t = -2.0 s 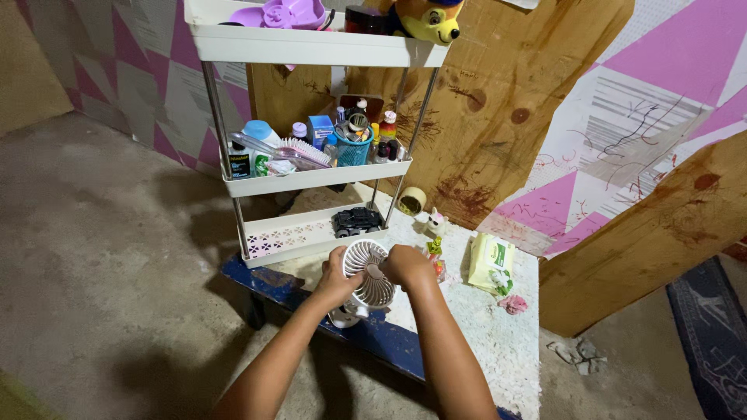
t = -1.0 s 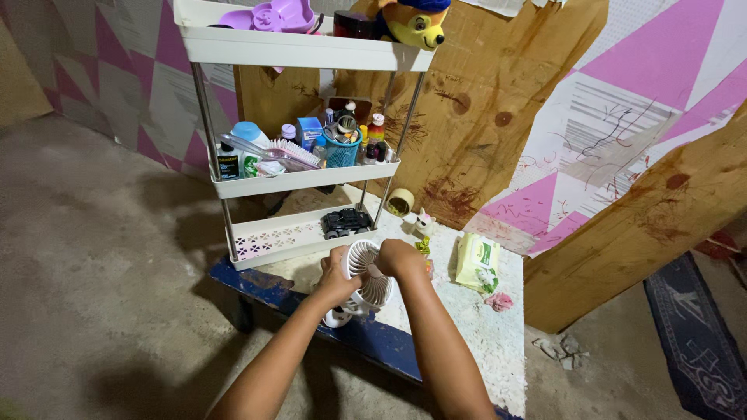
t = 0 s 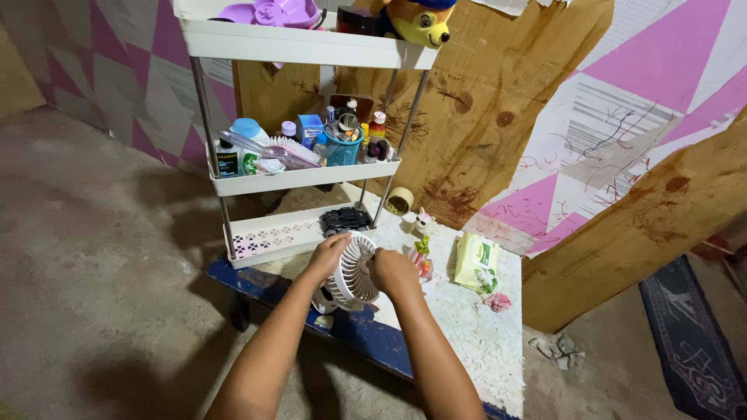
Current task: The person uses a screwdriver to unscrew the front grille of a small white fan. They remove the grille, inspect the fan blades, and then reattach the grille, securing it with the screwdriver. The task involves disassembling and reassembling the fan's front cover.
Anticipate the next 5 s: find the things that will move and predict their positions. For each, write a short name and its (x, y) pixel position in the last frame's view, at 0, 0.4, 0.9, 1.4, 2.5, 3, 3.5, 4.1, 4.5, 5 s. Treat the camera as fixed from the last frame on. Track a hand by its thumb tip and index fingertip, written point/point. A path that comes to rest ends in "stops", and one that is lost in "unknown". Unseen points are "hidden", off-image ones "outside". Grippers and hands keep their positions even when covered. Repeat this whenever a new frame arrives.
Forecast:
small white fan: (351, 276) (349, 276) (347, 274) (345, 275) (344, 272) (342, 272) (345, 268) (362, 270) (365, 279) (357, 260)
yellow and black screwdriver: (369, 265) (367, 265) (361, 267) (354, 269) (355, 265) (347, 264) (350, 264) (376, 259) (412, 284) (405, 299)
left hand: (349, 239)/(351, 238) (341, 238)/(345, 237) (336, 239)/(344, 237) (330, 238)/(338, 238) (332, 239)/(337, 236) (326, 238)/(334, 236) (330, 236)/(329, 232) (358, 273)/(338, 241) (363, 278)/(357, 241) (354, 256)/(334, 227)
right hand: (368, 264)/(378, 265) (363, 264)/(374, 262) (359, 265)/(369, 261) (354, 268)/(363, 264) (352, 266)/(359, 251) (349, 268)/(353, 254) (351, 266)/(355, 253) (379, 263)/(381, 266) (399, 275)/(395, 269) (390, 270)/(387, 262)

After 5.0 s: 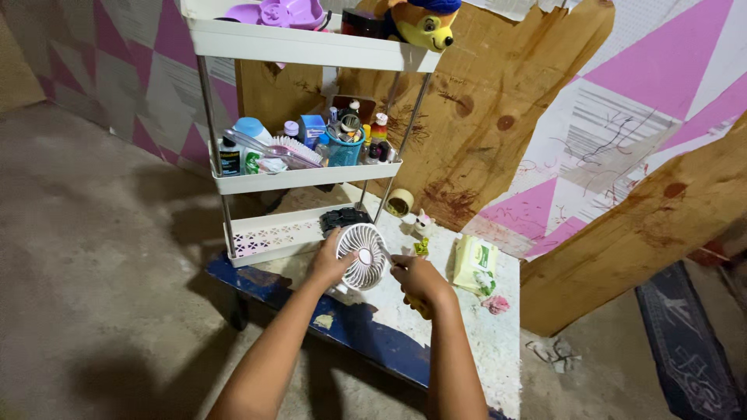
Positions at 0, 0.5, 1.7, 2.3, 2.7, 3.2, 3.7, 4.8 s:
small white fan: (361, 260) (339, 257) (344, 263) (351, 266) (351, 265) (350, 264) (352, 266) (364, 269)
yellow and black screwdriver: (412, 297) (401, 288) (405, 315) stops
crumpled white wipe: (426, 291) (426, 291) (426, 291) (426, 291) (426, 291) (426, 291) (432, 282) (411, 247)
left hand: (357, 256)/(338, 227) (329, 252)/(322, 227) (331, 259)/(315, 245) (343, 264)/(324, 240) (340, 261)/(325, 235) (340, 262)/(323, 232) (341, 266)/(327, 233) (361, 278)/(355, 233)
right hand: (393, 270)/(391, 262) (390, 292)/(396, 290) (375, 262)/(365, 259) (377, 277)/(370, 267) (372, 280)/(374, 270) (379, 266)/(383, 257) (417, 286)/(420, 278) (404, 248)/(406, 238)

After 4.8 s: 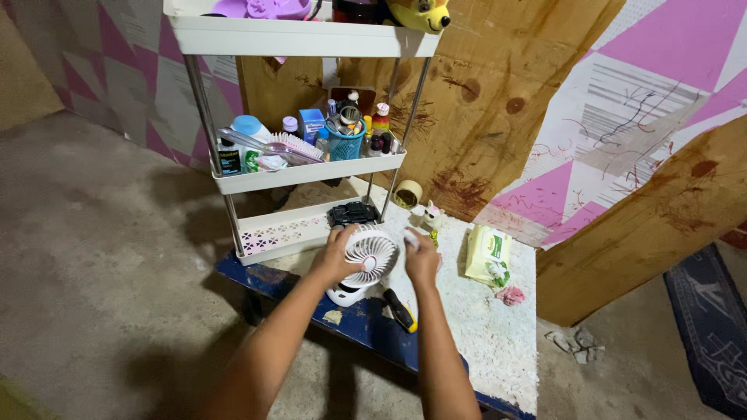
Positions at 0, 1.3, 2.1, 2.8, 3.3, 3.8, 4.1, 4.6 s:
small white fan: (365, 262) (356, 258) (350, 252) (354, 254) (349, 255) (346, 251) (331, 257) (336, 274)
crumpled white wipe: (412, 238) (403, 271) (341, 287) (355, 288) (364, 288) (370, 270) (372, 269) (383, 276)
left hand: (363, 271)/(356, 226) (351, 261)/(331, 224) (346, 254)/(319, 224) (350, 257)/(324, 224) (345, 254)/(318, 223) (339, 254)/(314, 223) (322, 263)/(296, 231) (315, 286)/(302, 245)
right hand: (406, 239)/(409, 229) (415, 263)/(407, 268) (326, 314)/(347, 287) (313, 312)/(322, 287) (369, 296)/(367, 282) (365, 271)/(372, 259) (365, 272)/(374, 263) (381, 276)/(383, 268)

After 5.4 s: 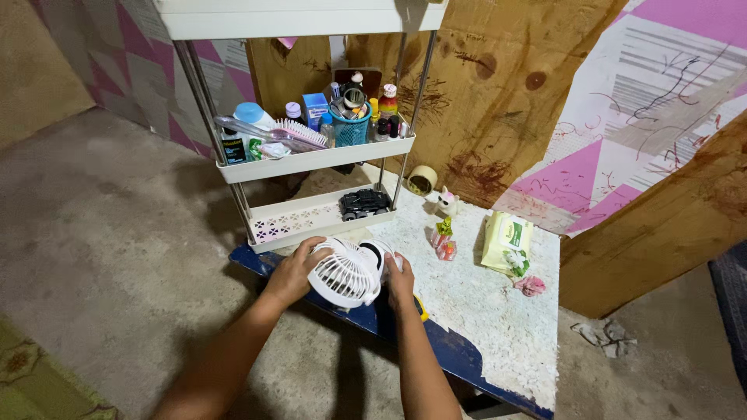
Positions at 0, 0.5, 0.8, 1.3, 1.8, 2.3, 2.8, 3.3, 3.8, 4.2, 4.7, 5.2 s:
small white fan: (350, 273) (359, 266) (352, 267) (346, 266) (352, 262) (351, 275) (342, 263) (337, 259) (342, 259) (349, 267) (367, 273) (365, 258)
crumpled white wipe: (397, 261) (388, 270) (408, 266) (369, 248) (342, 248) (360, 236) (357, 274) (383, 274) (377, 276) (381, 271) (390, 269) (400, 267)
left hand: (322, 273)/(330, 249) (348, 253)/(339, 238) (345, 260)/(320, 220) (338, 255)/(337, 227) (335, 237)/(332, 229) (345, 245)/(342, 234) (332, 236)/(329, 226) (324, 229)/(318, 223) (337, 235)/(324, 223) (362, 243)/(347, 225) (376, 261)/(380, 230) (372, 235)/(353, 215)
right hand: (388, 256)/(393, 254) (381, 269)/(390, 258) (408, 263)/(410, 259) (370, 256)/(370, 243) (329, 280)/(333, 254) (360, 242)/(363, 231) (365, 287)/(361, 271) (382, 275)/(387, 268) (365, 273)/(383, 264) (372, 273)/(384, 261) (375, 272)/(376, 262) (404, 258)/(397, 258)

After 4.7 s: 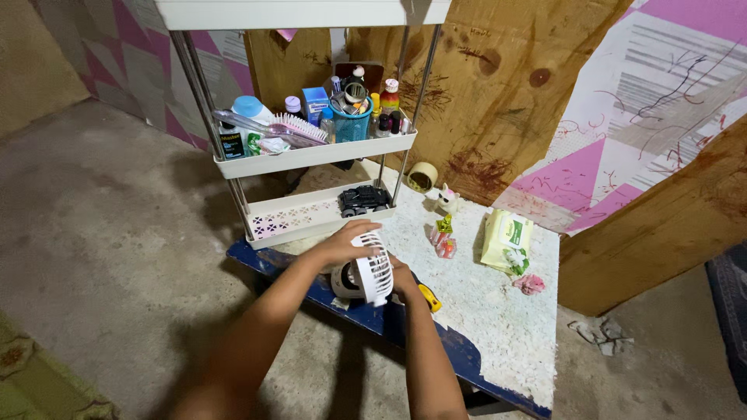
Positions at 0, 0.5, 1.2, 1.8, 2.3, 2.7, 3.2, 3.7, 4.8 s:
small white fan: (365, 270) (364, 255) (366, 253) (375, 259) (376, 257) (371, 258) (365, 260) (372, 258) (371, 259)
crumpled white wipe: (388, 266) (398, 264) (406, 239) (413, 240) (414, 245) (415, 238) (383, 234) (383, 251) (379, 276)
left hand: (375, 258)/(379, 226) (371, 232)/(351, 211) (369, 230)/(343, 223) (366, 220)/(350, 237) (382, 248)/(358, 215) (376, 249)/(353, 218) (367, 239)/(354, 218) (360, 233)/(354, 220) (356, 232)/(353, 220)
right hand: (373, 268)/(374, 259) (402, 255)/(395, 254) (396, 238)/(399, 227) (414, 242)/(415, 233) (411, 249)/(416, 238) (413, 249)/(414, 240) (379, 238)/(386, 227) (385, 251)/(384, 254) (384, 298)/(382, 277)

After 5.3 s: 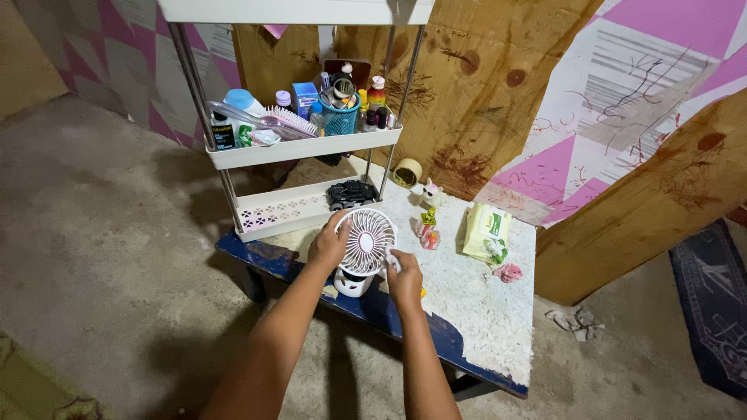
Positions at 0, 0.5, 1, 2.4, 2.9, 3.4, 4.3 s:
crumpled white wipe: (392, 260) (384, 262) (386, 258) (389, 259) (392, 261) (374, 254) (456, 268)
right hand: (390, 263)/(393, 252) (387, 264)/(386, 256) (382, 259)/(388, 252) (388, 261)/(391, 253) (389, 262)/(393, 259) (381, 264)/(378, 251) (412, 272)/(430, 253)

